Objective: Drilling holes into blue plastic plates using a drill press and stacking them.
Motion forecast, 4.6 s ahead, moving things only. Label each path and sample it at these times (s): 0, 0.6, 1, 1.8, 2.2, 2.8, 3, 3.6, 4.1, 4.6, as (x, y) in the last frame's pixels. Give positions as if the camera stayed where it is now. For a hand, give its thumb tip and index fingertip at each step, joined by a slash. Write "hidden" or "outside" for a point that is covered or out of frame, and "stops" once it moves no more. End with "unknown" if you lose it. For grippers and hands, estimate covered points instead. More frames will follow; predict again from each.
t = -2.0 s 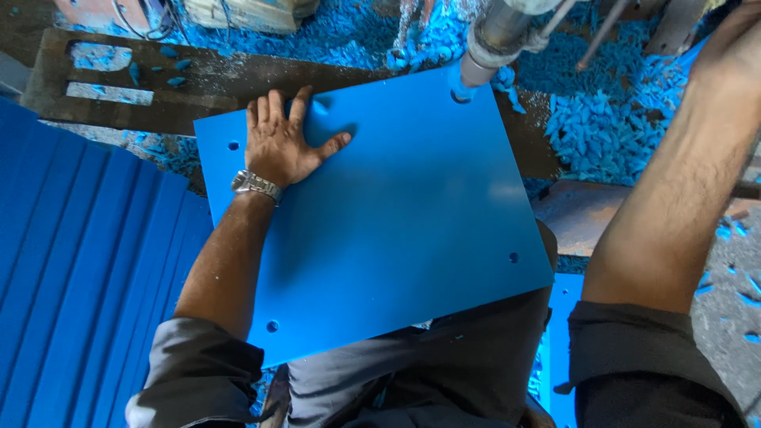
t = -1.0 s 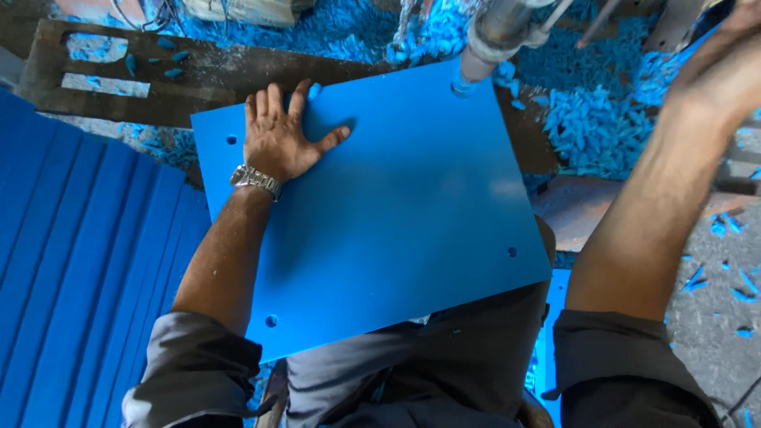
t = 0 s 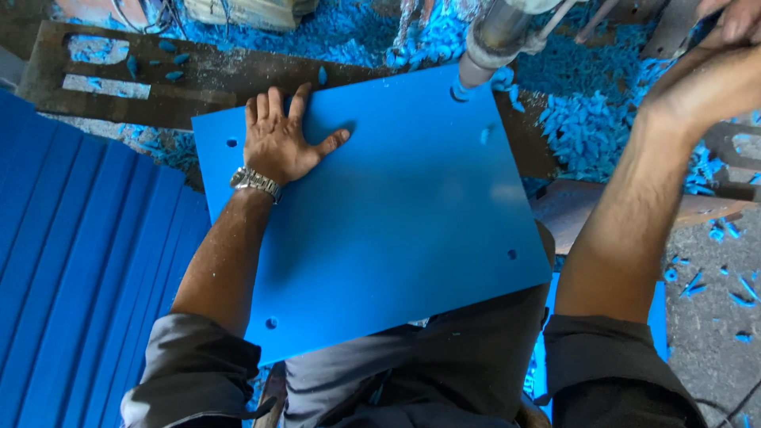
blue plastic plate with corner holes: (372, 208) (372, 203) (369, 210) (364, 210) (373, 220) (372, 223) (368, 219) (376, 222) (381, 250) (390, 257)
drill press feed handle: (601, 18) (607, 1) outside outside (670, 19) (635, 35) (633, 38) (640, 46) (633, 53) (633, 60)
left hand: (344, 137)/(305, 80) (344, 136)/(305, 77) (341, 136)/(301, 78) (343, 136)/(304, 75) (347, 142)/(307, 82) (349, 153)/(307, 97) (421, 217)/(401, 179) (536, 368)/(549, 332) outside outside/(329, 400)
right hand: outside/(739, 43) outside/(729, 41) outside/(729, 41) outside/(745, 48) outside (651, 60)/(610, 119) (649, 61)/(604, 109) (659, 58)/(614, 100) stops

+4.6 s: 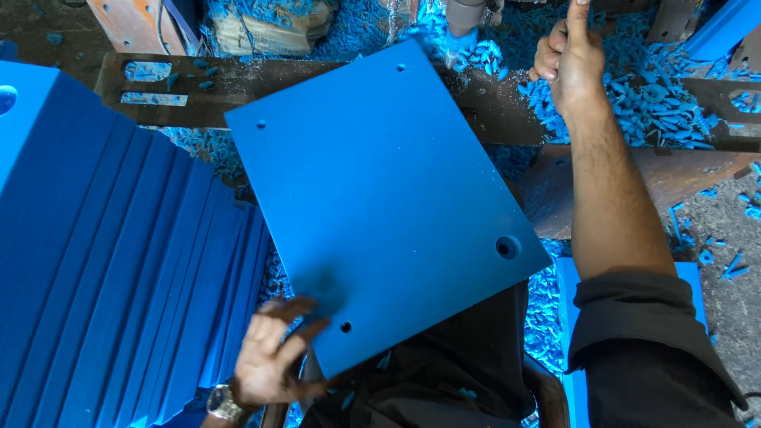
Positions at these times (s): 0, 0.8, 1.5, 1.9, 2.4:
blue plastic plate with corner holes: (378, 202) (374, 171) (368, 180) (364, 178) (369, 187)
drill press feed handle: (574, 7) (569, 4) outside outside outside
left hand: (326, 378)/(323, 321) (279, 258)/(253, 222) (268, 269)/(248, 239) (289, 197)/(262, 163) (391, 132)/(369, 81)
right hand: (588, 2)/(568, 50) (582, 2)/(562, 50) (582, 1)/(558, 50) (585, 3)/(560, 53) (587, 9)/(553, 46)

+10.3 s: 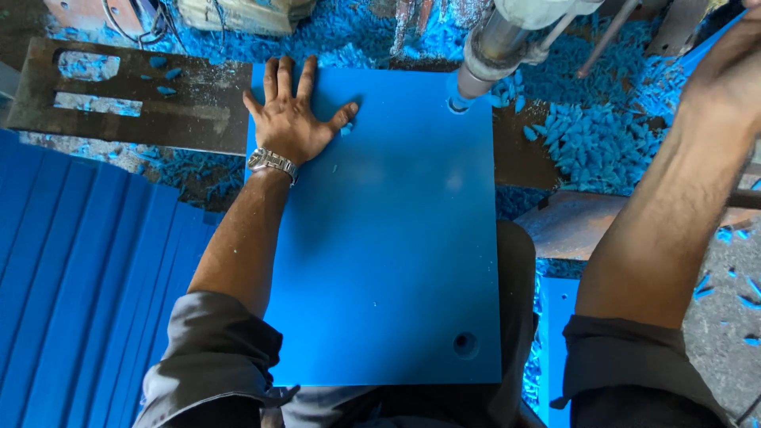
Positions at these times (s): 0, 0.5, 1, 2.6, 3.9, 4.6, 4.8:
blue plastic plate with corner holes: (373, 220) (375, 217) (374, 218) (379, 224) (380, 242) (389, 253) (392, 252)
drill press feed handle: hidden (606, 33) (604, 32) (610, 20) hidden (579, 20) (579, 20)
left hand: (352, 107)/(308, 54) (355, 105)/(309, 52) (353, 107)/(309, 55) (358, 113)/(312, 61) (358, 125)/(314, 71) (376, 139)/(337, 82) (378, 138)/(337, 83)

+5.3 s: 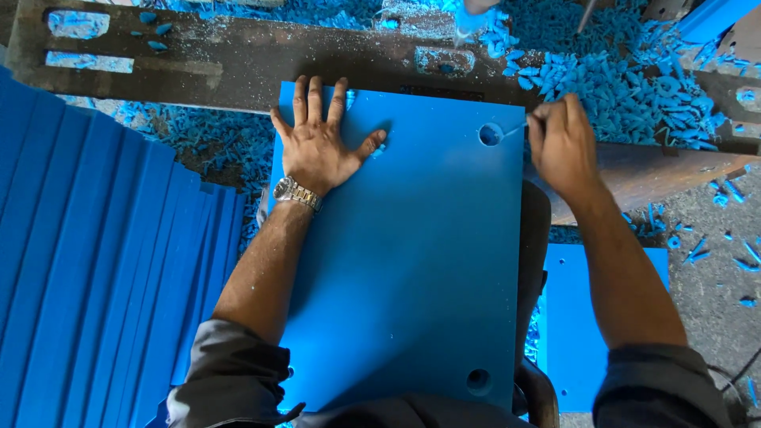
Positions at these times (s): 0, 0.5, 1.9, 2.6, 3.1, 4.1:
blue plastic plate with corner holes: (395, 252) (397, 254) (386, 249) (335, 227) (343, 238) (349, 242)
left hand: (383, 136)/(341, 81) (385, 140)/(344, 82) (505, 424)/(509, 394) outside/(378, 417) (235, 307)/(162, 301) (249, 305)/(184, 282)
right hand: (529, 119)/(539, 115) (483, 113)/(480, 123) (478, 194)/(483, 160) (476, 225)/(477, 191) (479, 282)/(477, 225) unknown

